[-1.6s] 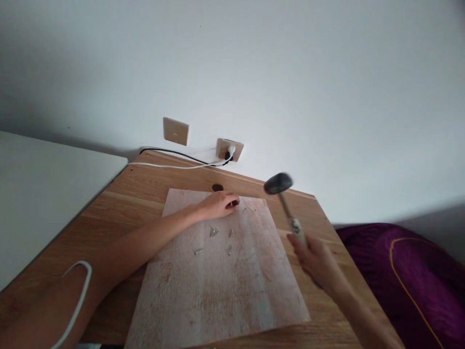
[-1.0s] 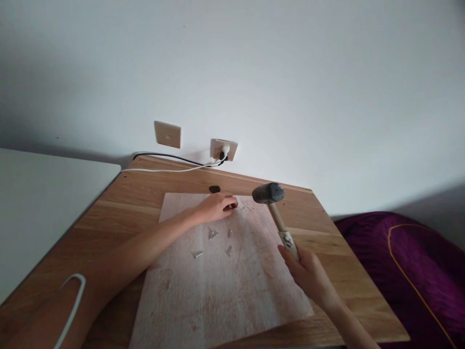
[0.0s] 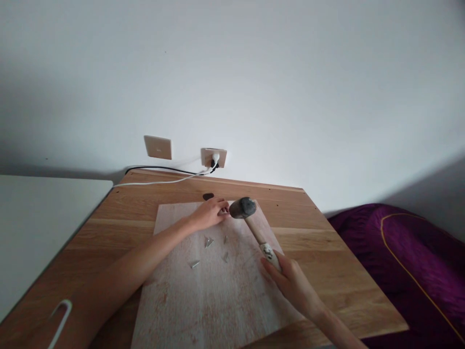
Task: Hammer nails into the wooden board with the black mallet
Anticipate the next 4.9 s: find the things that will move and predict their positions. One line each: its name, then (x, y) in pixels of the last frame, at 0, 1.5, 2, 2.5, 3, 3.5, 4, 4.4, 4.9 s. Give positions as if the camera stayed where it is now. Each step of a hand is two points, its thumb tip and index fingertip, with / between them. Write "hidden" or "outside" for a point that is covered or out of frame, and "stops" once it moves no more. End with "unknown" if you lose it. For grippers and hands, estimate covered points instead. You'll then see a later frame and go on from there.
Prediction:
black mallet with wooden handle: (258, 235) (258, 226) (393, 280) (258, 226) (292, 212) (257, 229) (259, 230) (261, 230) (263, 229)
small metal nail: (225, 240) (225, 240) (225, 240) (225, 240) (225, 240) (225, 240) (226, 241) (221, 205) (220, 209)
left hand: (226, 216)/(227, 213) (227, 214)/(229, 214) (233, 226)/(229, 205) (232, 222)/(229, 210) (231, 220)/(232, 212) (232, 226)/(232, 201) (227, 245)/(224, 237) (220, 211)/(224, 211) (219, 212)/(217, 214)
right hand: (262, 256)/(269, 270) (259, 248)/(268, 263) (350, 267)/(341, 288) (261, 249)/(272, 263) (278, 240)/(291, 260) (259, 249)/(269, 264) unknown

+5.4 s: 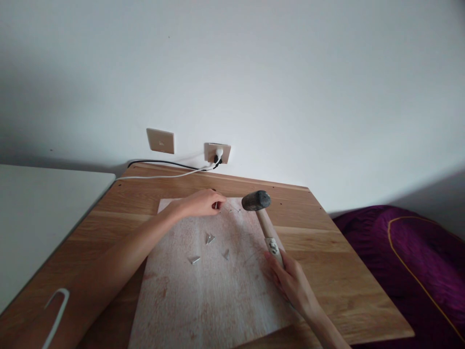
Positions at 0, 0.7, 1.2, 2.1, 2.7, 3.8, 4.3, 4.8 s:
black mallet with wooden handle: (266, 228) (264, 228) (264, 229) (262, 230) (263, 231) (252, 222) (248, 223) (247, 226)
left hand: (215, 209)/(217, 212) (222, 212)/(221, 212) (221, 217)/(222, 209) (222, 214)/(222, 214) (224, 214)/(221, 213) (222, 222)/(223, 202) (221, 223)/(221, 206) (219, 219)/(220, 209)
right hand: (266, 252)/(273, 269) (265, 254)/(271, 270) (264, 254)/(270, 269) (262, 255)/(270, 271) (263, 255)/(270, 270) (252, 248)/(261, 262) (249, 250)/(256, 264) (250, 252)/(259, 266)

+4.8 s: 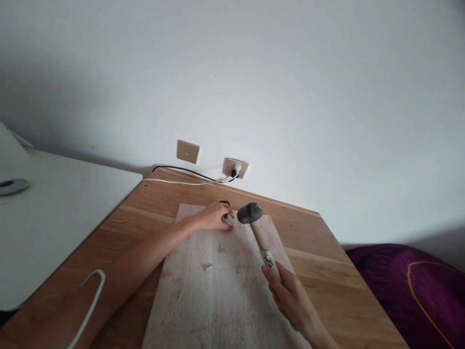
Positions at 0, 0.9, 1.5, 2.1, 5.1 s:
black mallet with wooden handle: (261, 240) (258, 241) (261, 239) (275, 235) (258, 245)
right hand: (263, 267)/(270, 284) (263, 266)/(271, 284) (265, 265)/(273, 282) (274, 262)/(277, 281) (261, 272)/(265, 292)

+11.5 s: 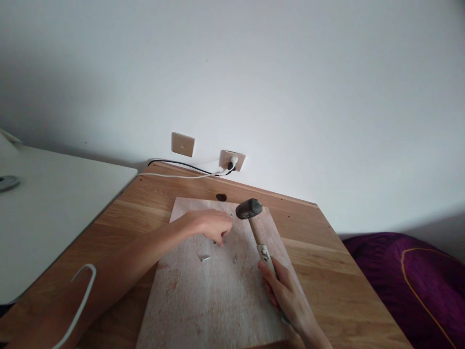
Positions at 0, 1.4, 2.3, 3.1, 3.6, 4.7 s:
black mallet with wooden handle: (258, 237) (248, 234) (245, 236) (259, 231) (251, 234) (258, 231)
small metal nail: (222, 241) (224, 212) stops
left hand: (219, 246)/(216, 243) (221, 214)/(221, 215) (219, 217)/(220, 218) (221, 219)/(222, 215) (222, 218)/(221, 215) (224, 222)/(225, 212)
right hand: (258, 261)/(262, 278) (244, 246)/(252, 261) (243, 248)/(249, 261) (252, 240)/(254, 251) (248, 244)/(247, 251) (256, 241)/(252, 243)

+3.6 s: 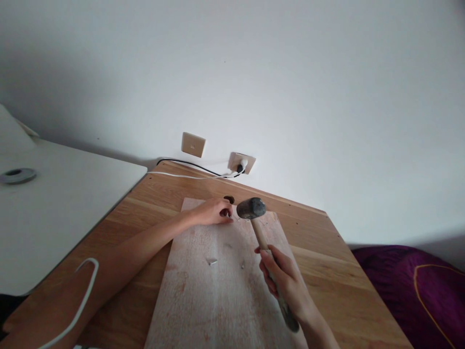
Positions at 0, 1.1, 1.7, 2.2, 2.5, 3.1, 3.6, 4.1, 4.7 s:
black mallet with wooden handle: (262, 239) (269, 237) (258, 245) (254, 240) (266, 237) (255, 241) (271, 240) (259, 244) (255, 240)
right hand: (260, 250)/(257, 257) (268, 248)/(262, 249) (260, 254)/(256, 260) (257, 249)/(253, 257) (265, 247)/(258, 250) (259, 248)/(254, 256) (272, 249)/(263, 249) (257, 253)/(251, 257) (257, 249)/(252, 253)

